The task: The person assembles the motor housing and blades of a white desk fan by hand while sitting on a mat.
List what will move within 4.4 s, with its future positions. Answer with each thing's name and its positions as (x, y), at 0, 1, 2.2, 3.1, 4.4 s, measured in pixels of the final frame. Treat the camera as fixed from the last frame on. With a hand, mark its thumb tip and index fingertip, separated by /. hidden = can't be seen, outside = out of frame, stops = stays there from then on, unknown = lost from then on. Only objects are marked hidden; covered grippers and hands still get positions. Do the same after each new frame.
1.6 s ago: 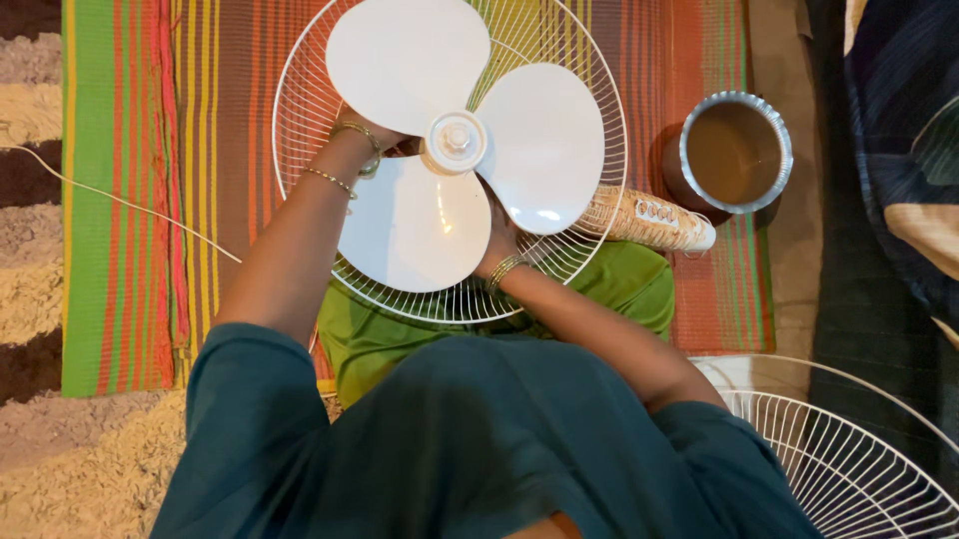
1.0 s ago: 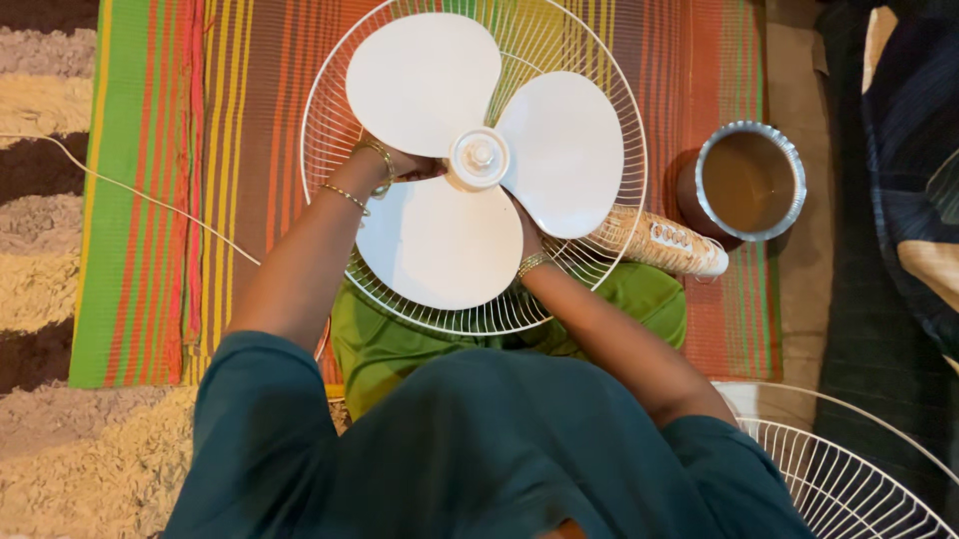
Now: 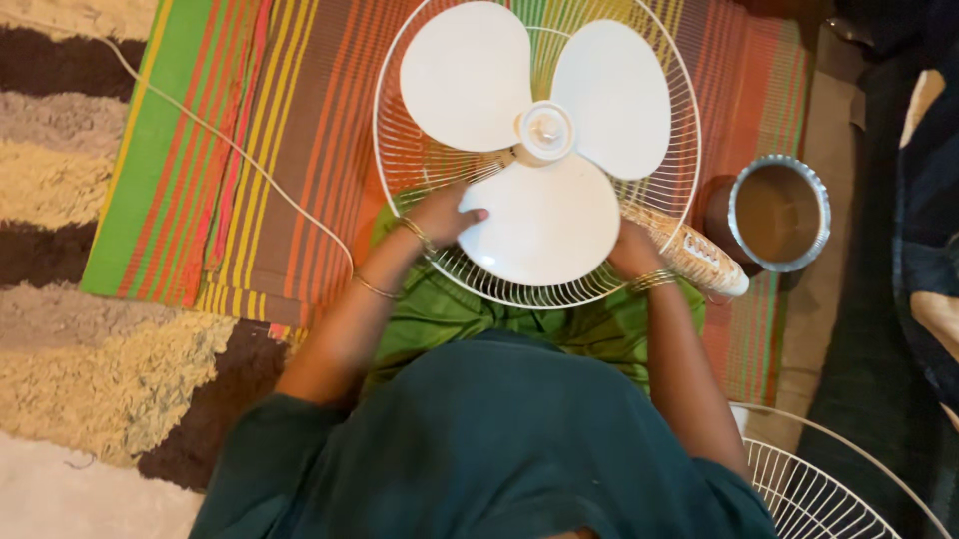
white desk fan with three blades and rear wire guard: (544, 135) (552, 121) (543, 158) (530, 156) (516, 180)
left hand: (486, 213)/(474, 196) (513, 160)/(502, 148) (492, 189)/(489, 173) (504, 181)/(506, 163) (459, 138)/(481, 147)
right hand: (594, 233)/(595, 220) (593, 158)/(598, 134) (580, 228)/(567, 218) (573, 216)/(550, 208) (517, 225)/(528, 189)

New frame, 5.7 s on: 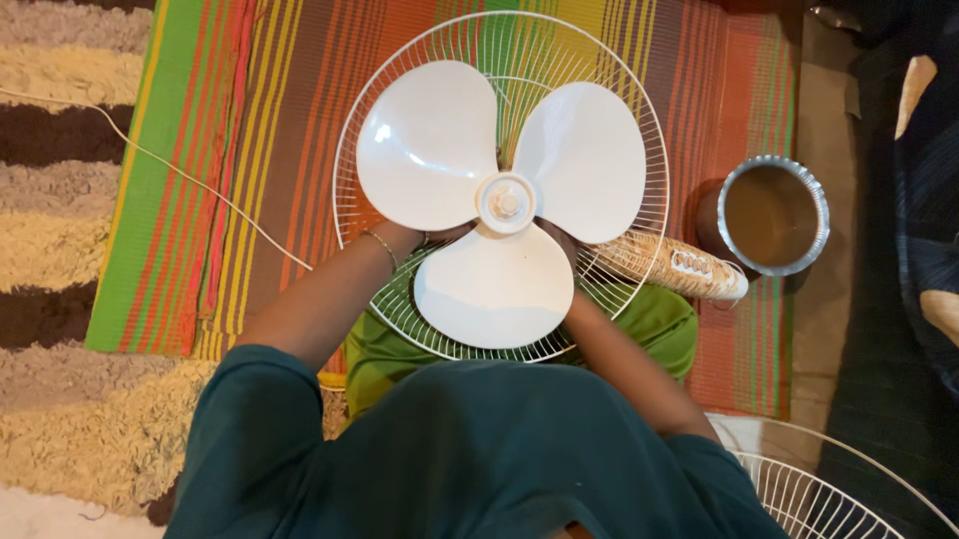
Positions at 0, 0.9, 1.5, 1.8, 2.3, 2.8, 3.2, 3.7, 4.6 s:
white desk fan with three blades and rear wire guard: (505, 202) (503, 192) (511, 190) (502, 194) (505, 178) (514, 172) (521, 177) (524, 185) (509, 175)
left hand: (463, 168)/(483, 170) (461, 169)/(479, 164) (485, 196)/(479, 177) (482, 197)/(479, 176) (428, 233)/(400, 227) (551, 180)/(525, 148) (531, 213)/(517, 167) (535, 209)/(525, 177) (513, 170)/(503, 173)
right hand: (506, 251)/(519, 213) (511, 239)/(524, 206) (512, 249)/(523, 213) (518, 248)/(533, 213) (582, 259)/(580, 258) (572, 237)/(599, 226) (573, 247)/(582, 251) (638, 124)/(666, 90) (611, 121)/(620, 142)

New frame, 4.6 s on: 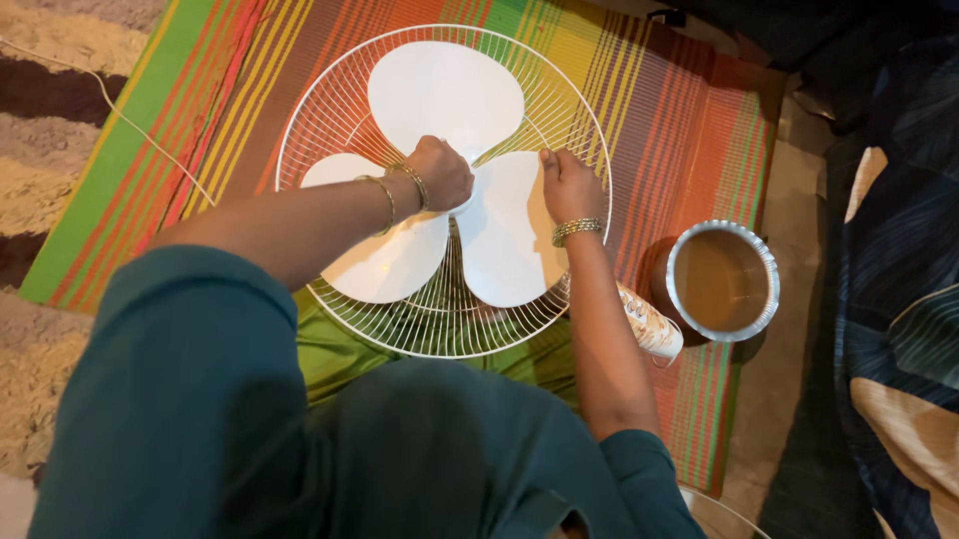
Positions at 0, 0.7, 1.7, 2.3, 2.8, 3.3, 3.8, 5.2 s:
white desk fan with three blades and rear wire guard: (447, 186) (454, 164) (468, 168) (463, 168) (466, 183) (464, 175) (460, 189) (459, 203)
left hand: (453, 182)/(443, 184) (464, 161)/(455, 164) (436, 224)/(424, 167) (445, 207)/(454, 125) (464, 204)/(437, 153) (476, 229)/(427, 171) (472, 227)/(440, 167) (435, 236)/(456, 204)
right hand: (544, 150)/(554, 173) (552, 168)/(557, 186) (459, 147)/(493, 156) (456, 148)/(489, 167) (467, 153)/(486, 172) (465, 146)/(483, 165) (454, 169)/(479, 180) (449, 181)/(470, 194)

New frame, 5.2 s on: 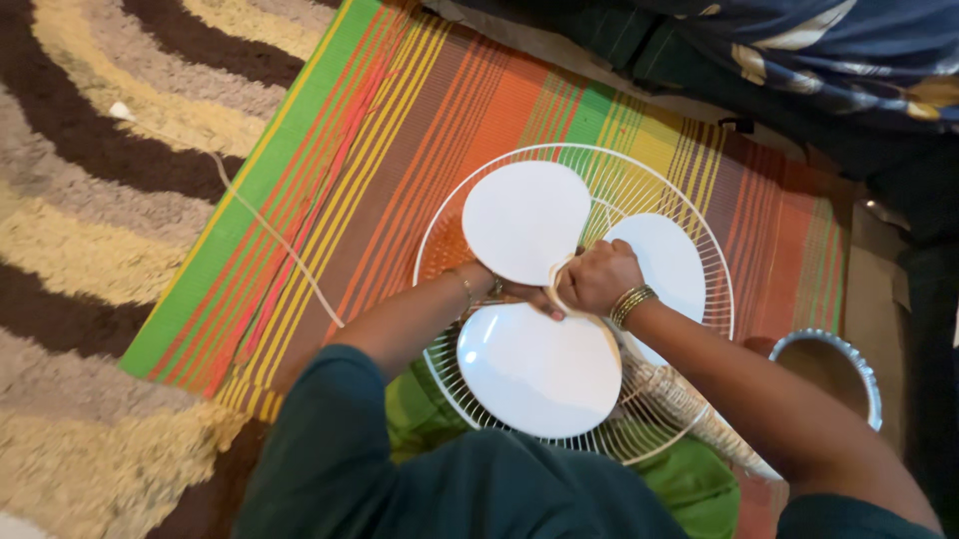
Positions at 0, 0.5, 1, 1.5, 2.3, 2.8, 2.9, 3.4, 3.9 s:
left hand: (554, 325)/(565, 291) (566, 320)/(574, 279) (582, 351)/(553, 288) (559, 327)/(556, 293) (586, 342)/(554, 255) (574, 321)/(576, 242) (565, 319)/(579, 243) (547, 315)/(596, 254) (530, 308)/(589, 268)
right hand: (565, 272)/(585, 284) (577, 298)/(606, 286) (577, 302)/(603, 279) (584, 297)/(583, 269) (574, 303)/(591, 278) (568, 275)/(584, 274) (567, 274)/(583, 277) stops

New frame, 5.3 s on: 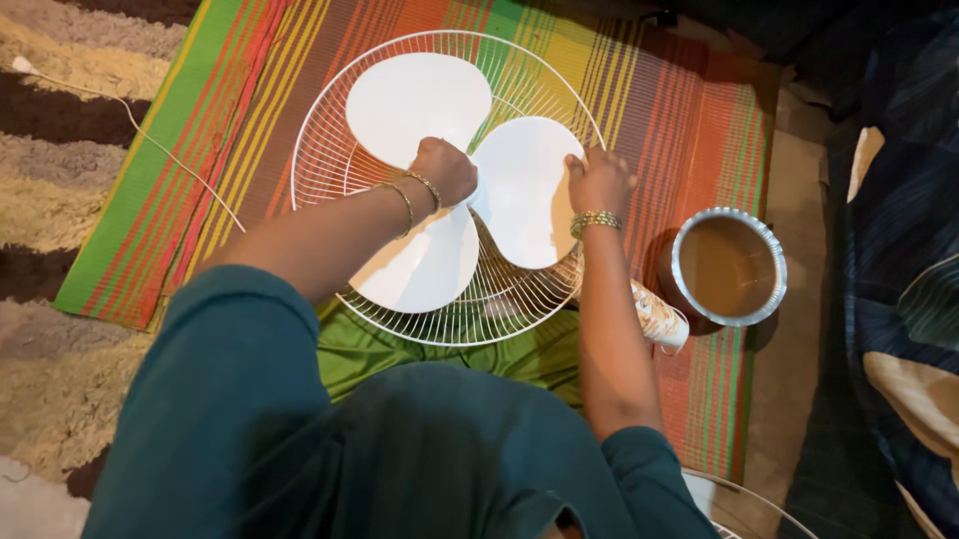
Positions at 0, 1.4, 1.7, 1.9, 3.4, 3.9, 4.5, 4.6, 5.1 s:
left hand: (459, 178)/(446, 183) (429, 153)/(429, 159) (403, 168)/(393, 151) (414, 174)/(392, 129) (436, 202)/(436, 183) (422, 188)/(439, 189) (414, 193)/(418, 189) (405, 199)/(413, 196) (402, 209)/(411, 197)
right hand: (568, 160)/(584, 154) (563, 217)/(601, 191) (448, 271)/(439, 259) (431, 289)/(432, 261) (487, 259)/(493, 210) (481, 246)/(494, 207) (483, 261)/(487, 223) (495, 260)/(495, 229) (507, 255)/(504, 233)

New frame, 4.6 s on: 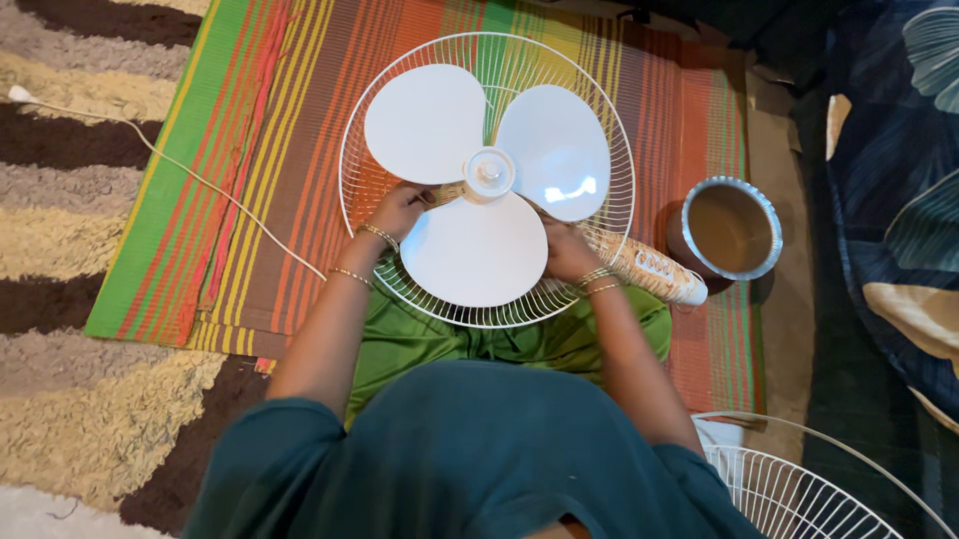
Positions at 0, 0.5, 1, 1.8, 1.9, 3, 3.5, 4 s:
white desk fan with three blades and rear wire guard: (489, 174) (485, 179) (486, 177) (485, 171) (482, 173) (447, 107) (455, 94) (451, 81)
left hand: (426, 206)/(432, 203) (427, 217)/(434, 203) (426, 213)/(430, 204) (353, 193)/(344, 152) (346, 187)/(342, 147) (333, 164)/(331, 156) (361, 130)/(350, 115) (391, 94)/(374, 78)
right hand: (526, 256)/(521, 226) (539, 250)/(533, 229) (567, 242)/(565, 233) (587, 265)/(619, 229) (588, 259)/(619, 224) (584, 277)/(593, 248) (540, 275)/(543, 251) (553, 267)/(557, 248)

